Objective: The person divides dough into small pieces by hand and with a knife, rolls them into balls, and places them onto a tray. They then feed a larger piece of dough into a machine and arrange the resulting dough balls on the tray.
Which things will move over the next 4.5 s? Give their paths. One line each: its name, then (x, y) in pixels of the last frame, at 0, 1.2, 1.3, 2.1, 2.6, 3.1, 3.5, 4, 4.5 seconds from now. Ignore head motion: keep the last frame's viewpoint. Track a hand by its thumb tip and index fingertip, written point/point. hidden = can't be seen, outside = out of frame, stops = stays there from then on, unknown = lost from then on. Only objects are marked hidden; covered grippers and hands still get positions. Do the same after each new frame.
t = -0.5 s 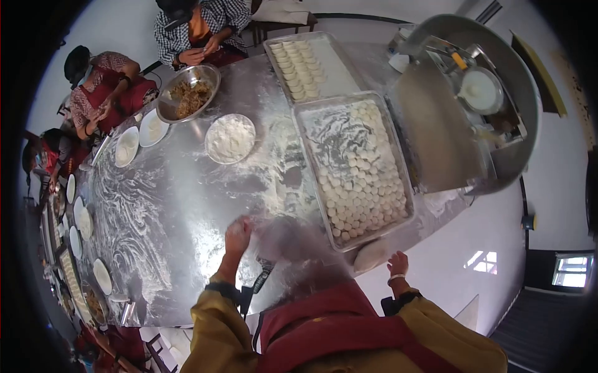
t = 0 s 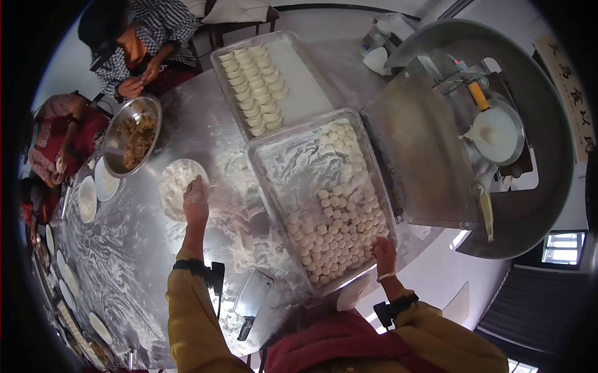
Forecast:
handful of small dough balls: hidden hidden hidden hidden (326, 234) (320, 214) (306, 217) (158, 298) (157, 296)
left hand: (202, 190)/(200, 177) (280, 223)/(272, 218) (280, 223)/(273, 219) (279, 229)/(273, 225) (316, 243)/(295, 230) (302, 211)/(302, 211) (295, 228)/(289, 215) (153, 314)/(158, 304) (195, 332)/(195, 323)
right hand: (376, 248)/(377, 238) (322, 194)/(325, 176) (317, 186)/(319, 166) (318, 244)/(315, 219) (342, 216)/(345, 197) (327, 206)/(330, 192) (305, 221)/(306, 209) (198, 321)/(191, 311) (368, 299)/(375, 295)

